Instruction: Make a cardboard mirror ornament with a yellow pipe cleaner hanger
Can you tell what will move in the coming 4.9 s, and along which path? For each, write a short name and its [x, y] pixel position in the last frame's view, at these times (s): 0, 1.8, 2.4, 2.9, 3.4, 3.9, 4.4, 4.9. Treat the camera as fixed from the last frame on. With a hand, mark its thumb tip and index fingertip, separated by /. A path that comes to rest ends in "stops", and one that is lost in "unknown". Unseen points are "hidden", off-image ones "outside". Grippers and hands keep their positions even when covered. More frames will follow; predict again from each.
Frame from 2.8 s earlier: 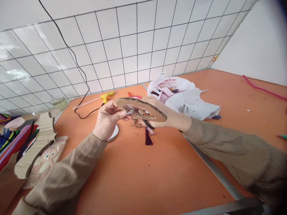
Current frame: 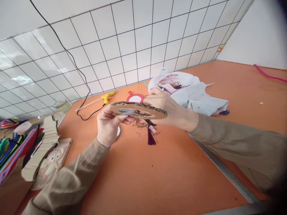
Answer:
brown cardboard ring: [138, 110] [142, 124] [135, 119] [132, 107] [132, 106] [92, 88] [104, 112] [87, 123]
black-handled scissors: [135, 113] [146, 93] [147, 92] [151, 86] [150, 87] [145, 120] [141, 157] [134, 162]
left hand: [131, 112]/[126, 112] [126, 116]/[129, 119] [127, 103]/[132, 118] [129, 108]/[131, 109] [124, 103]/[123, 109] [84, 88]/[86, 94] [102, 104]/[98, 108] [89, 111]/[92, 114]
right hand: [144, 108]/[148, 114] [140, 102]/[140, 106] [140, 106]/[136, 100] [141, 100]/[140, 91] [141, 98]/[142, 94] [137, 135]/[137, 118] [150, 173]/[151, 160] [144, 173]/[140, 161]

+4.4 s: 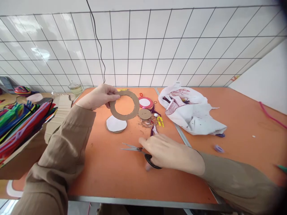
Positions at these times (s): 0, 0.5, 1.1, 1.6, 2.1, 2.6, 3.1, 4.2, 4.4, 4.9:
brown cardboard ring: [124, 105] [106, 110] [102, 119] [113, 135] [130, 153] [135, 163] stops
black-handled scissors: [142, 150] [135, 152] [137, 145] [152, 111] [151, 113] [144, 120] [144, 118] [143, 122] stops
cardboard disc with white circle: [116, 124] [116, 124] [116, 124] [116, 124] [116, 124] [116, 124] [116, 124] [116, 125] [116, 127] [120, 131]
left hand: [123, 98]/[119, 100] [110, 101]/[110, 104] [112, 107]/[107, 112] [135, 126]/[133, 130] [142, 138]/[133, 139] [147, 117]/[138, 125] [146, 115]/[139, 123] [112, 120]/[113, 118] [113, 121]/[112, 118] [117, 125]/[120, 122]
right hand: [147, 164]/[150, 155] [141, 163]/[141, 153] [139, 153]/[142, 148] [142, 118]/[147, 114] [142, 121]/[148, 114] [141, 124]/[144, 118] [143, 128]/[139, 117] [139, 132]/[137, 124] stops

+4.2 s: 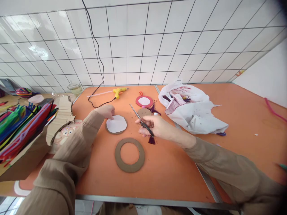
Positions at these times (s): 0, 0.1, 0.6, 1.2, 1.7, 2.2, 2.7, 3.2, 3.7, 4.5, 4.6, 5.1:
black-handled scissors: [142, 122] [142, 122] [142, 122] [147, 114] [155, 106] [158, 103] [162, 101] [162, 100] [162, 101] [161, 103] [162, 100] [157, 104]
cardboard disc with white circle: [117, 124] [116, 127] [119, 132] [130, 120] [139, 112] [142, 109] [143, 105] [145, 103] [145, 101] [145, 100] [145, 100] [143, 108]
left hand: [112, 120]/[113, 117] [113, 121]/[112, 118] [116, 126]/[120, 122] [129, 111]/[124, 111] [133, 97]/[129, 108] [137, 103]/[134, 109] [138, 107]/[134, 109] [138, 104]/[134, 107] [148, 113]/[141, 108] [151, 111]/[147, 111] [150, 112]/[146, 111] [138, 103]/[135, 106]
right hand: [138, 133]/[136, 124] [138, 132]/[136, 124] [137, 131]/[137, 123] [139, 122]/[140, 115] [146, 115]/[148, 106] [150, 112]/[151, 104] [151, 108]/[155, 100] [151, 108]/[156, 103] [151, 106]/[157, 104] [150, 108]/[155, 105] [152, 106]/[157, 106] [152, 111]/[154, 107]

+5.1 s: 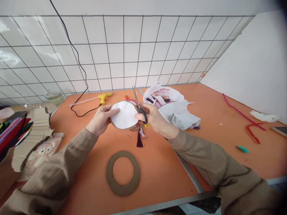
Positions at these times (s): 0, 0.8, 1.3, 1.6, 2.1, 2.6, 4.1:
cardboard disc with white circle: [125, 115] [126, 121] [128, 118] [129, 118] [127, 119] [127, 118] [124, 120]
left hand: [121, 109]/[119, 112] [127, 113]/[124, 117] [122, 112]/[126, 112] [120, 112]/[124, 116] [123, 108]/[119, 112] [122, 109]/[116, 117] unknown

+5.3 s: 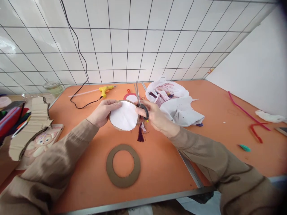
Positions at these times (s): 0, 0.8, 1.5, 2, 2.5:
cardboard disc with white circle: [124, 116] [124, 117] [125, 117] [125, 111] [127, 108]

